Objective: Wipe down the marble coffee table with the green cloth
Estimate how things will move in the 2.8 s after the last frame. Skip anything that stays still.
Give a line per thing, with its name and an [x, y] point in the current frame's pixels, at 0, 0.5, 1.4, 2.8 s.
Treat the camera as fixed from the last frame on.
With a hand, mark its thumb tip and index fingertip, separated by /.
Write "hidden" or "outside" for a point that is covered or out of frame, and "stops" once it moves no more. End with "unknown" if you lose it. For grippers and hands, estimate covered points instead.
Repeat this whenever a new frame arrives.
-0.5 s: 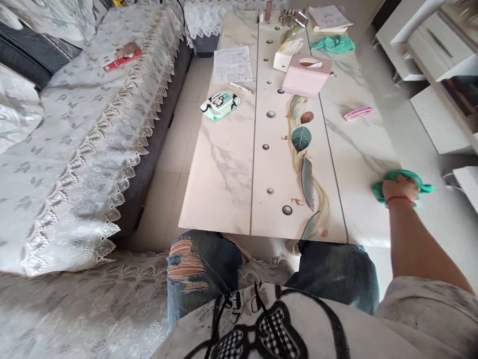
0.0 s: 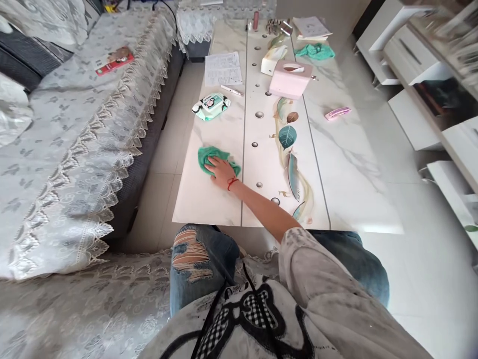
green cleaning cloth: [217, 163] [379, 190] [376, 200] [213, 180]
right hand: [212, 176]/[205, 166] [350, 179]/[355, 158] [355, 197]/[356, 181] [220, 187]/[206, 182]

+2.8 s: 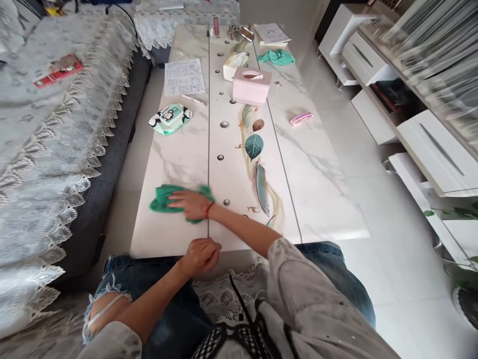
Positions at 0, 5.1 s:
green cleaning cloth: [179, 199] [210, 145]
left hand: [217, 245]/[221, 251] [208, 149]/[205, 139]

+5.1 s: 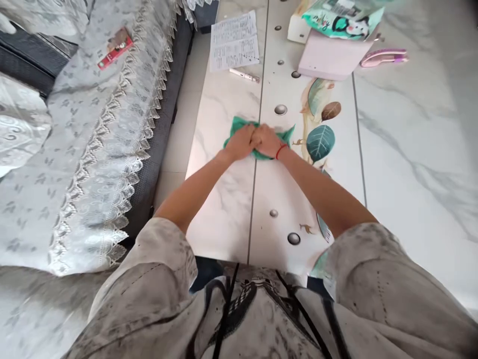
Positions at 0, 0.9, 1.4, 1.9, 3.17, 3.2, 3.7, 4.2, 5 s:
green cleaning cloth: [258, 138] [302, 109] [327, 258] [354, 113] [386, 120] [389, 128] [438, 261] [424, 100] [440, 262]
left hand: [256, 142]/[252, 129] [311, 113]/[295, 97] [345, 295]/[318, 243] [354, 115]/[352, 92] [389, 138]/[385, 106] [393, 148]/[388, 115] [446, 286]/[449, 241] [430, 104]/[431, 77] [458, 326]/[466, 295]

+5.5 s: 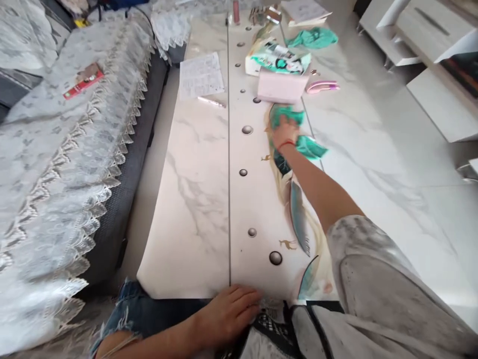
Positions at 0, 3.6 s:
green cleaning cloth: [296, 133] [374, 238]
left hand: [252, 316]/[259, 313] [229, 306]/[231, 298]
right hand: [275, 127]/[281, 120] [364, 258]/[349, 237]

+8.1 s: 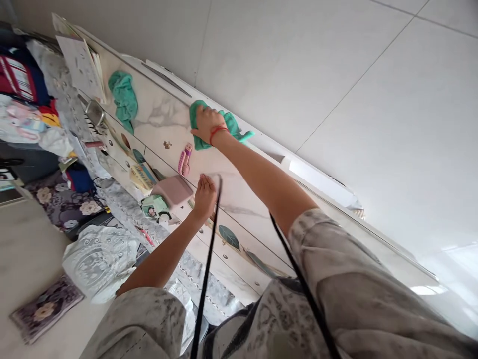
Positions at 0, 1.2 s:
green cleaning cloth: [215, 125] [225, 130]
left hand: [211, 195]/[211, 175] [225, 189]/[212, 171]
right hand: [187, 120]/[202, 113] [224, 148]/[213, 129]

